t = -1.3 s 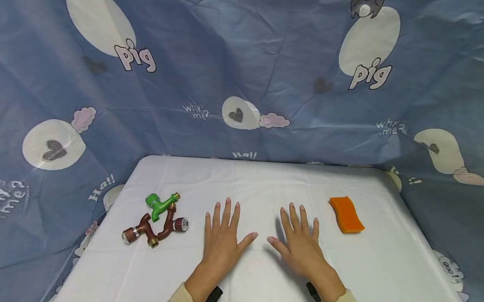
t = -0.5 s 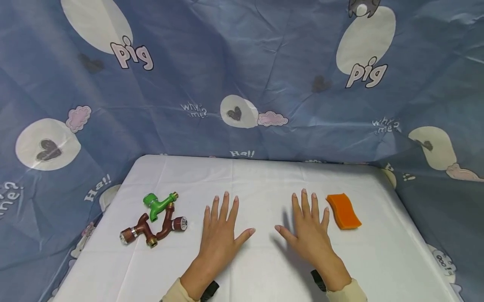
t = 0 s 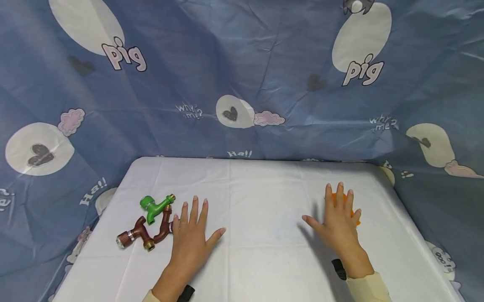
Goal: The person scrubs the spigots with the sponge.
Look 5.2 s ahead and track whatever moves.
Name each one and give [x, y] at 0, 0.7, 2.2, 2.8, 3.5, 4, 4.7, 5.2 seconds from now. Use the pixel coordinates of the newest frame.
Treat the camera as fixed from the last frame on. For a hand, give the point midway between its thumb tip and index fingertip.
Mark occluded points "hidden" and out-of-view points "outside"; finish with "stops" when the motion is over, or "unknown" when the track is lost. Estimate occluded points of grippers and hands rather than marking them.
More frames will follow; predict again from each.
orange sponge: [344, 204] [338, 203] [261, 199] [251, 213] [246, 218] [255, 214] [262, 212] [255, 218]
brown spigot with chrome cap: [165, 226] [168, 219] [231, 216] [233, 217] [230, 216] [237, 219] [239, 223] [235, 213]
right hand: [310, 200] [326, 205] [255, 208] [247, 219] [248, 222] [252, 221] [258, 216] [250, 223]

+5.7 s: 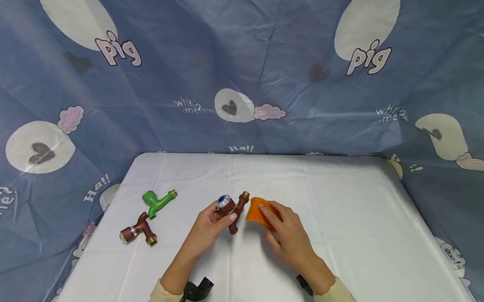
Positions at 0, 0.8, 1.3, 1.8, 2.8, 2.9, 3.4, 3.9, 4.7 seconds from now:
orange sponge: [261, 213] [245, 216] [261, 213] [240, 226] [252, 213] [259, 211] [265, 213] [261, 213] [267, 212]
left hand: [231, 211] [236, 215] [227, 202] [227, 199] [228, 200] [228, 200] [226, 200] [233, 206] [235, 209]
right hand: [260, 218] [246, 221] [257, 218] [237, 230] [251, 218] [256, 216] [263, 218] [259, 217] [265, 216]

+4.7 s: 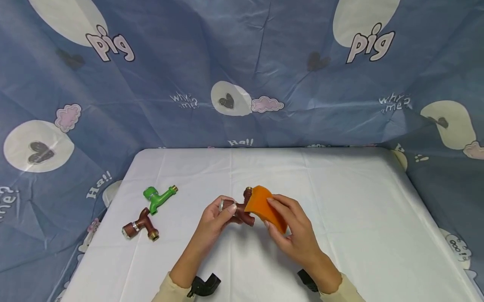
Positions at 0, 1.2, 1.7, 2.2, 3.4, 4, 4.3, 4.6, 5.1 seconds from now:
orange sponge: [264, 207] [264, 210] [258, 213] [271, 207] [277, 211] [255, 208] [272, 206] [281, 205] [259, 212]
brown spigot with chrome cap: [240, 210] [241, 210] [238, 208] [240, 208] [241, 204] [235, 208] [241, 209] [242, 212] [241, 222]
left hand: [232, 205] [235, 204] [234, 208] [233, 208] [233, 209] [236, 215] [233, 215] [234, 217] [239, 222]
right hand: [262, 211] [261, 214] [255, 219] [266, 214] [275, 216] [252, 213] [269, 210] [278, 208] [253, 214]

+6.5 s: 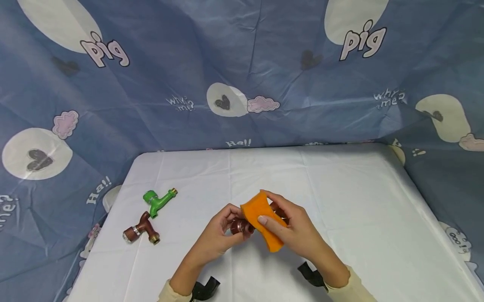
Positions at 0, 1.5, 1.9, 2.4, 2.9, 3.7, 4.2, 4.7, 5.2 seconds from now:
orange sponge: [263, 219] [269, 221] [281, 218] [289, 214] [255, 223] [266, 230] [253, 221] [251, 240] [263, 221]
brown spigot with chrome cap: [243, 226] [246, 229] [252, 230] [249, 220] [247, 210] [242, 211] [242, 212] [242, 214] [237, 214]
left hand: [242, 225] [243, 229] [246, 231] [240, 221] [237, 213] [231, 210] [231, 208] [232, 209] [226, 206]
right hand: [256, 205] [261, 212] [274, 209] [282, 205] [255, 220] [261, 228] [248, 222] [245, 240] [259, 217]

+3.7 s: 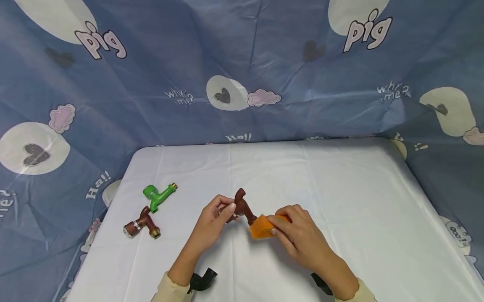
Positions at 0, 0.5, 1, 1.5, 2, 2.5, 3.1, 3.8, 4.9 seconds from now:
orange sponge: [266, 226] [254, 217] [251, 236] [263, 216] [259, 207] [264, 227] [272, 224] [246, 226] [260, 221]
right hand: [262, 224] [249, 218] [246, 235] [259, 212] [259, 208] [262, 224] [268, 221] [246, 225] [259, 219]

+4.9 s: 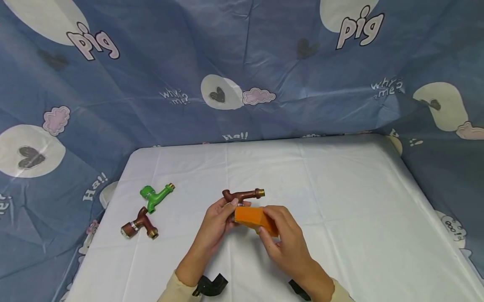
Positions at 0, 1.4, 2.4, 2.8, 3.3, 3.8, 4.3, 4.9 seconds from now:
orange sponge: [255, 219] [269, 207] [257, 238] [265, 228] [278, 209] [296, 207] [308, 209] [311, 214]
brown spigot with chrome cap: [240, 197] [242, 200] [241, 198] [246, 204] [249, 207] [266, 187] [289, 165] [294, 162]
left hand: [235, 199] [237, 197] [236, 197] [241, 203] [244, 204] [261, 183] [280, 158] [287, 158]
right hand: [254, 217] [269, 204] [249, 231] [257, 222] [275, 204] [293, 200] [306, 200] [309, 205]

